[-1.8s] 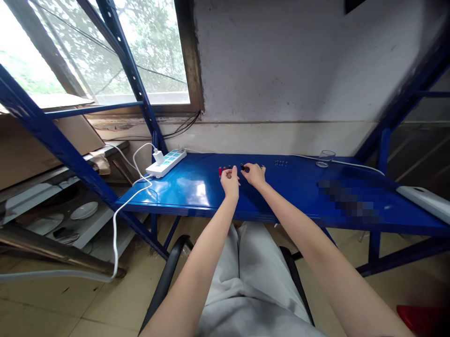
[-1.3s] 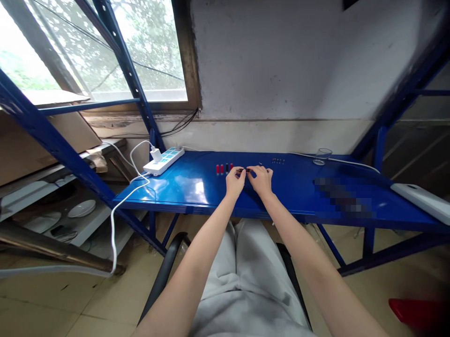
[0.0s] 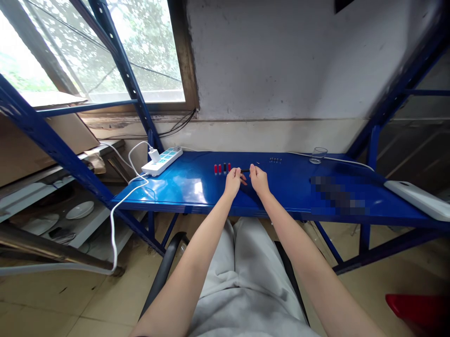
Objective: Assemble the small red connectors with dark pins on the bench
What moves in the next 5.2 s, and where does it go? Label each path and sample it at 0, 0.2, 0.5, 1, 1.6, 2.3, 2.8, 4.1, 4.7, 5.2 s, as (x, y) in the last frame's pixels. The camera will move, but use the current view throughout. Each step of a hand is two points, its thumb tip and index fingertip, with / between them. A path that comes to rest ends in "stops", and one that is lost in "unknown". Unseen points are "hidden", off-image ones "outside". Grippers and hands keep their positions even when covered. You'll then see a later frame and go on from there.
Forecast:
small black connector: (245, 171) (245, 172) (244, 172) (247, 169) (245, 170) (242, 169) (241, 169) (242, 172) (252, 165) (255, 164)
right hand: (252, 165)/(251, 177) (252, 166)/(251, 177) (252, 166)/(251, 177) (256, 165)/(253, 176) (255, 166)/(253, 177) (265, 163)/(258, 172) (247, 169)/(246, 172) (240, 176)/(243, 178) (250, 164)/(252, 168) (254, 164)/(255, 165)

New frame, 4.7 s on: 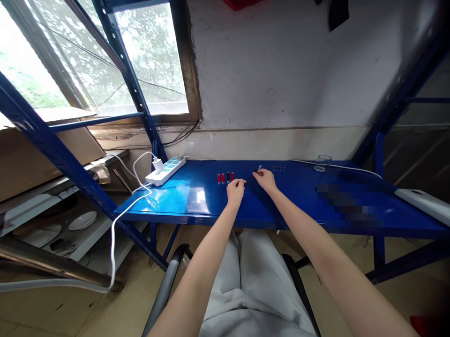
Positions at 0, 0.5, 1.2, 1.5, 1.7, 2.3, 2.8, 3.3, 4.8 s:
small red connector: (233, 176) (233, 176) (233, 176) (233, 176) (233, 176) (233, 176) (234, 177) (235, 177) (246, 178)
left hand: (242, 180)/(247, 181) (243, 180)/(248, 183) (243, 180)/(248, 183) (243, 180)/(248, 183) (242, 180)/(247, 182) (227, 179)/(232, 180) (226, 181)/(228, 181) (224, 179)/(229, 180) (244, 178)/(244, 176)
right hand: (254, 173)/(256, 177) (257, 173)/(258, 174) (259, 174)/(260, 175) (263, 177)/(262, 177) (263, 177)/(262, 177) (255, 180)/(254, 175) (233, 183)/(234, 175) (234, 181)/(233, 178) (251, 178)/(244, 172)

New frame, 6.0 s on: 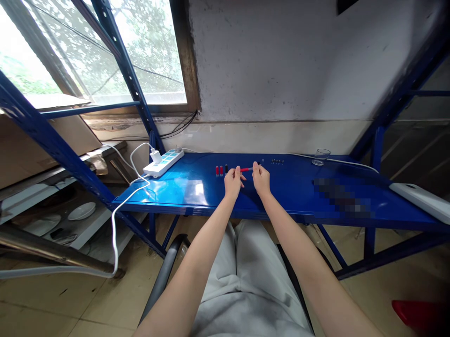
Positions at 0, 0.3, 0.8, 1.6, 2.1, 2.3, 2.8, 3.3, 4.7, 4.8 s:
small red connector: (245, 170) (240, 169) (238, 174) (241, 174) (256, 172) (262, 169) (259, 167) stops
left hand: (239, 167)/(242, 175) (236, 166)/(238, 171) (236, 167)/(238, 171) (237, 169)/(240, 171) (237, 169)/(241, 173) (238, 170)/(242, 175) (238, 170)/(243, 176) (238, 171)/(243, 176) (220, 168)/(225, 174) (218, 169)/(223, 174)
right hand: (256, 164)/(255, 176) (259, 163)/(254, 170) (240, 174)/(240, 175) (238, 178)/(239, 179) (254, 172)/(258, 175) (260, 172)/(264, 174) (258, 170)/(261, 172) (258, 170)/(260, 171) (256, 173)/(257, 175) (245, 176)/(245, 177)

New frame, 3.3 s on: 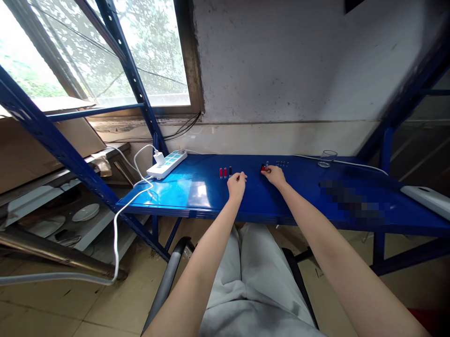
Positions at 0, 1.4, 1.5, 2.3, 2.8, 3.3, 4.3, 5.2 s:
small black connector: (231, 170) (231, 170) (231, 170) (230, 173) (242, 176) (248, 174) stops
left hand: (243, 173)/(248, 178) (224, 170)/(229, 176) (222, 171)/(228, 176) (220, 172)/(225, 176) (240, 174)/(239, 172) (245, 175)/(244, 174) stops
right hand: (263, 172)/(264, 173) (261, 175)/(262, 177) (249, 178)/(249, 179) (229, 176)/(231, 176) (246, 175)/(245, 176) (256, 171)/(254, 180) stops

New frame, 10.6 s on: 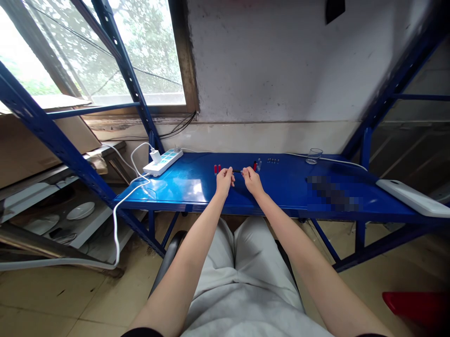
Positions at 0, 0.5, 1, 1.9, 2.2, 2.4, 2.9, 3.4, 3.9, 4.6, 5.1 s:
small black connector: (236, 171) (236, 170) (236, 170) (230, 171) (230, 171) (229, 171) (235, 172) (237, 174) (240, 174) (259, 169) (257, 169)
left hand: (232, 168)/(233, 175) (231, 168)/(232, 174) (234, 168)/(234, 173) (226, 166)/(228, 175) (225, 166)/(227, 174) (223, 166)/(225, 173) (237, 170)/(237, 173) (237, 170)/(239, 173) (233, 170)/(237, 171) stops
right hand: (244, 169)/(244, 176) (242, 170)/(243, 176) (243, 170)/(242, 176) (242, 170)/(242, 175) (241, 172)/(240, 172) (240, 173)/(238, 173) (239, 173)/(238, 175) (237, 176)/(236, 177) (238, 175)/(240, 177) (256, 170)/(258, 171) (254, 170)/(256, 172)

